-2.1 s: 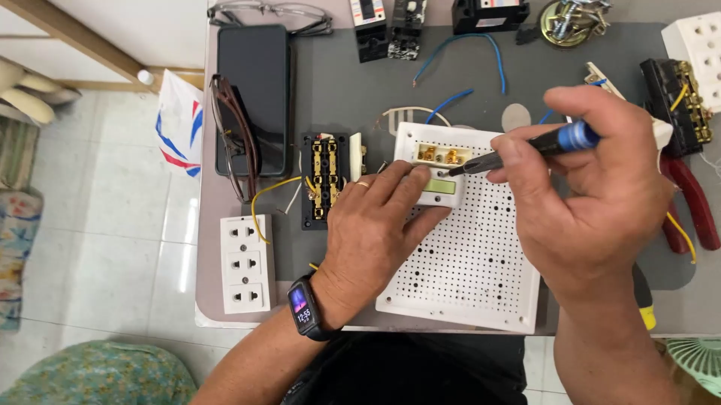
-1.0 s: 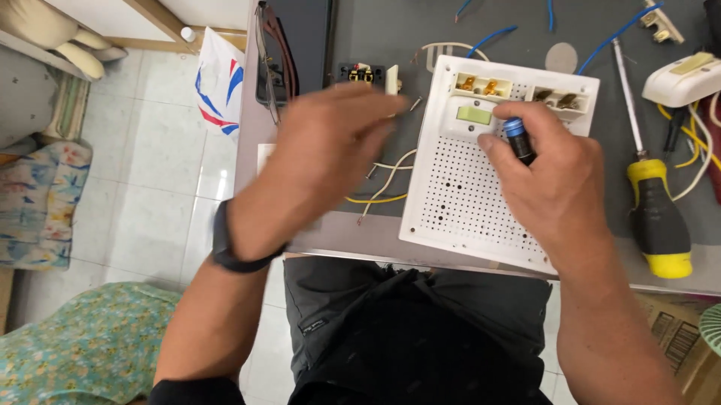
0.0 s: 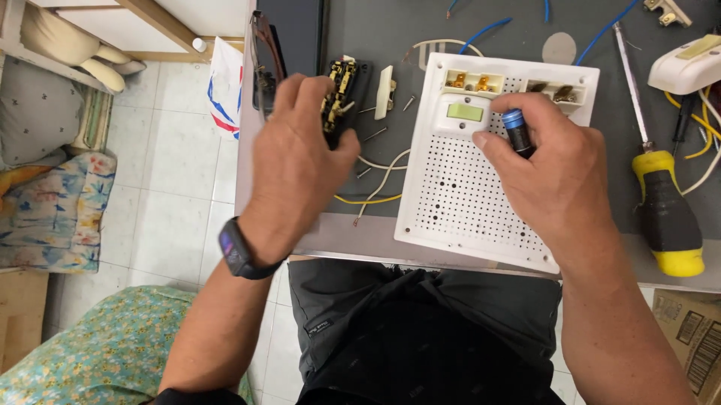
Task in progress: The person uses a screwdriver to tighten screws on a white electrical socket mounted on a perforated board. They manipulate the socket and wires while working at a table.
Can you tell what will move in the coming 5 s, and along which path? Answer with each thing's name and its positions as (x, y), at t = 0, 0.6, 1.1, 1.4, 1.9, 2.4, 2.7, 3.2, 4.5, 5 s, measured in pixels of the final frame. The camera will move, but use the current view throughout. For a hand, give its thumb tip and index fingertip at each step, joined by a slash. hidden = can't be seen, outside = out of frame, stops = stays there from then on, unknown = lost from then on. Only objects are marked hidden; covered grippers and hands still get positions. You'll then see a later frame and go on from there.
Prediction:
small black screwdriver with blue cap: (519, 135) (520, 134) (519, 132) (518, 132) (523, 130) (522, 131) (523, 133) (526, 130) (503, 27) (500, 30)
left hand: (348, 135)/(331, 87) (378, 113)/(396, 76) (413, 90)/(421, 74) (372, 96)/(404, 60) (358, 131)/(366, 146) (439, 100)/(463, 79) (472, 84)/(486, 71) (473, 86)/(482, 83) (460, 135)/(452, 96) (460, 134)/(452, 96)
right hand: (478, 136)/(495, 115) (479, 136)/(495, 113) (475, 136)/(496, 113) (475, 136)/(493, 112) (478, 137)/(496, 106) (474, 136)/(500, 110) (479, 137)/(502, 109) (476, 138)/(506, 112) outside outside

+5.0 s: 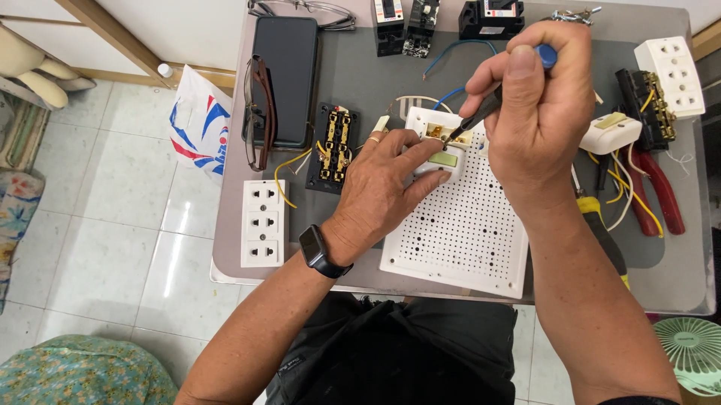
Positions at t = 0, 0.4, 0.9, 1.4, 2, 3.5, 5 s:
small black screwdriver with blue cap: (492, 101) (484, 111) (484, 94) (503, 105) (494, 122) (487, 108) (486, 84)
right hand: (524, 50)/(513, 54) (491, 82)/(493, 42) (477, 92)/(480, 55) (501, 107)/(510, 88) (471, 118)/(507, 113) (466, 94)/(535, 93) (480, 84)/(476, 57)

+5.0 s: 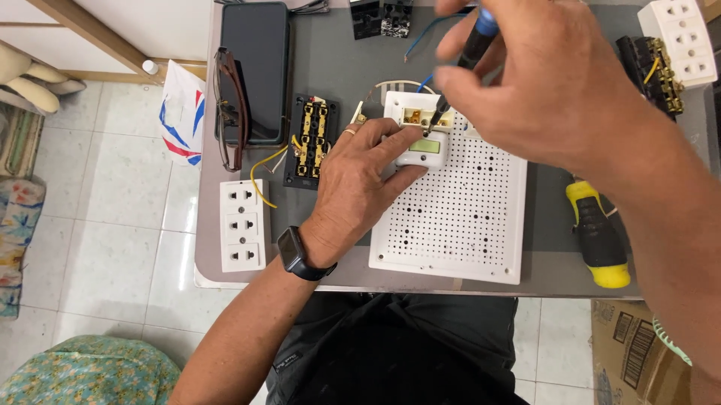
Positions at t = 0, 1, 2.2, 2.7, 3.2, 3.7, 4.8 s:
small black screwdriver with blue cap: (462, 68) (494, 108) (488, 120) (500, 117) (503, 118) (501, 118) (494, 118)
black socket base with brass contacts: (312, 142) (312, 142) (310, 147) (323, 129) (310, 133) stops
left hand: (421, 168)/(415, 130) (429, 172)/(430, 130) (321, 178)/(307, 190) (326, 156)/(324, 153) (349, 136)/(347, 143) (432, 162)/(429, 181) (415, 202)/(430, 197)
right hand: (456, 67)/(449, 37) (476, 99)/(488, 63) (472, 105)/(484, 88) (490, 103)/(494, 70) (483, 105)/(500, 72) (483, 109)/(497, 74) (478, 109)/(491, 74)

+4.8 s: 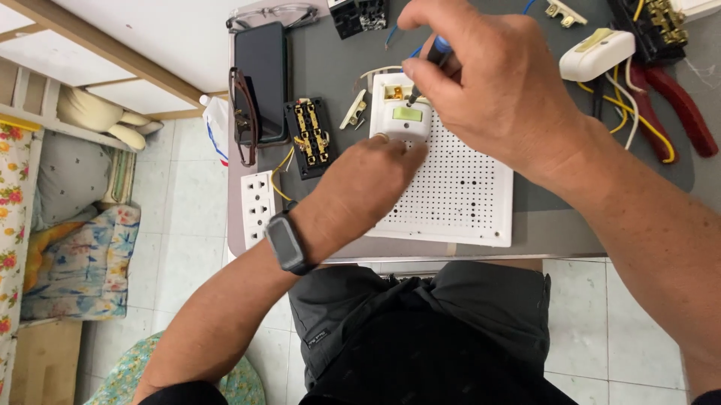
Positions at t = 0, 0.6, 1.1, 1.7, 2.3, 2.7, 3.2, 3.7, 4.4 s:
small black screwdriver with blue cap: (429, 68) (439, 63) (453, 49) (544, 284) (536, 285) (491, 278) (493, 275) (513, 277) (510, 286)
white perforated board: (440, 162) (440, 162) (440, 162) (449, 150) (430, 154) (434, 153) (437, 151) (442, 154) (449, 156)
white switch with green rocker: (407, 118) (417, 117) (414, 120) (413, 112) (402, 105) (403, 101) (417, 109) (416, 107) (421, 103)
left hand: (400, 166)/(413, 159) (406, 116)/(414, 104) (430, 140)/(408, 95) (438, 124)/(402, 88) (424, 125)/(399, 85) (425, 121)/(395, 82) (422, 115)/(413, 93) (435, 123)/(418, 89) (444, 122)/(425, 86)
right hand: (418, 63)/(411, 28) (423, 57)/(421, 28) (426, 41)/outside (521, 237)/(524, 207) (504, 250)/(502, 202) (462, 268)/(459, 227) (468, 270)/(458, 226) (489, 268)/(480, 228) (485, 270)/(479, 229)

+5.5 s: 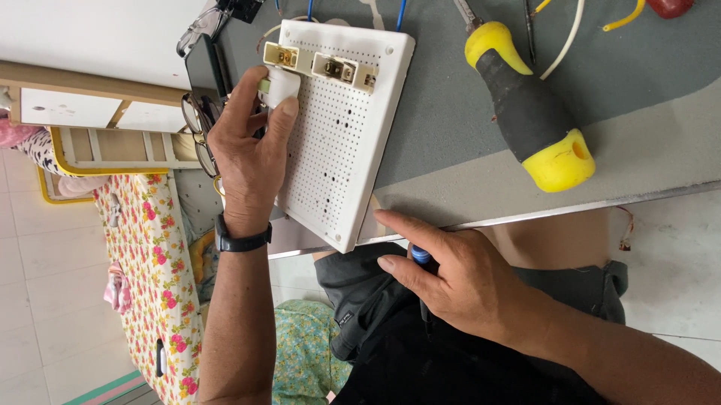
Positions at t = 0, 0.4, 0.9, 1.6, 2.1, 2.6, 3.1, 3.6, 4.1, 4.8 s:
small black screwdriver with blue cap: (424, 276) (417, 284) (269, 203) (154, 61) (153, 64) (151, 69) (149, 45) (156, 46) (151, 28) (158, 32)
white switch with green rocker: (278, 87) (279, 89) (256, 91) (261, 96) (259, 97) (254, 99) (259, 97) stops
left hand: (291, 104)/(266, 72) (295, 103)/(266, 69) (276, 105)/(242, 76) (279, 111)/(242, 76) (286, 110)/(214, 66) (279, 113)/(221, 67) (280, 114)/(234, 73) (282, 113)/(240, 79) (284, 112)/(246, 83) (284, 112)/(246, 80)
right hand: (385, 265)/(380, 214) (384, 269)/(376, 217) (226, 175)/(281, 175) (125, 19)/outside (124, 29)/outside (123, 34)/outside (136, 37)/outside (128, 30)/(123, 17) (140, 22)/outside (151, 17)/(147, 15)

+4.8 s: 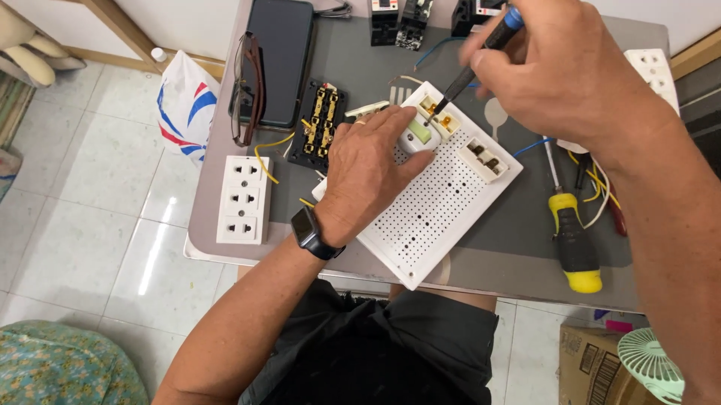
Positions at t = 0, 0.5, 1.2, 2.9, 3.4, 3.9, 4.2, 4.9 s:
small black screwdriver with blue cap: (477, 63) (482, 64) (465, 69) (472, 76) (472, 79) (472, 82) (468, 81) (458, 82)
right hand: (498, 60)/(483, 49) (466, 47)/(507, 50) (445, 50)/(469, 33) (466, 70)/(465, 48) unknown

